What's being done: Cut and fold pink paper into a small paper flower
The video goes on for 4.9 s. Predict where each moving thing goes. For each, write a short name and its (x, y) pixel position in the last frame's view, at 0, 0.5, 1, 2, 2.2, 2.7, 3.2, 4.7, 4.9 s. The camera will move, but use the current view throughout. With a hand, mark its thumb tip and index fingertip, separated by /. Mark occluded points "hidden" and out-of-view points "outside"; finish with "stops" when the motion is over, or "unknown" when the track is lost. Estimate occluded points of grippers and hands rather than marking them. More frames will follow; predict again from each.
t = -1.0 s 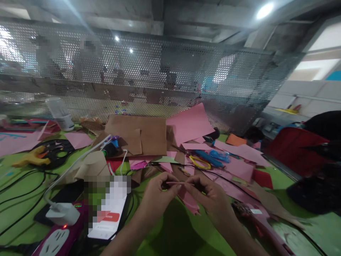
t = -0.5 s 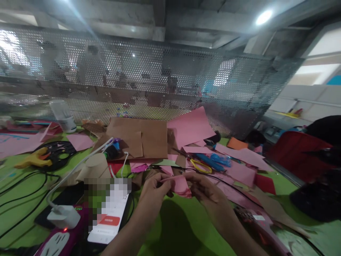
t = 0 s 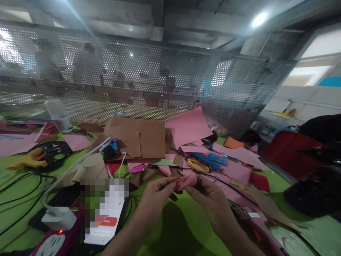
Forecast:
small folded pink paper: (185, 183) (185, 195) (187, 197) (185, 196) (187, 198) (185, 196) (183, 197) (184, 184) (185, 182)
left hand: (180, 183)/(182, 179) (178, 186)/(182, 185) (177, 185)/(177, 186) (178, 185)/(178, 187) (178, 186)/(179, 188) (177, 185)/(178, 187) (175, 185)/(175, 187) (176, 182)/(179, 186) (179, 183)/(181, 188)
right hand: (185, 186)/(181, 182) (187, 185)/(186, 180) (185, 187)/(185, 188) (185, 187)/(185, 187) (185, 186)/(186, 187) (186, 185)/(186, 187) (184, 187)/(184, 188) (184, 189)/(183, 185) (187, 186)/(185, 182)

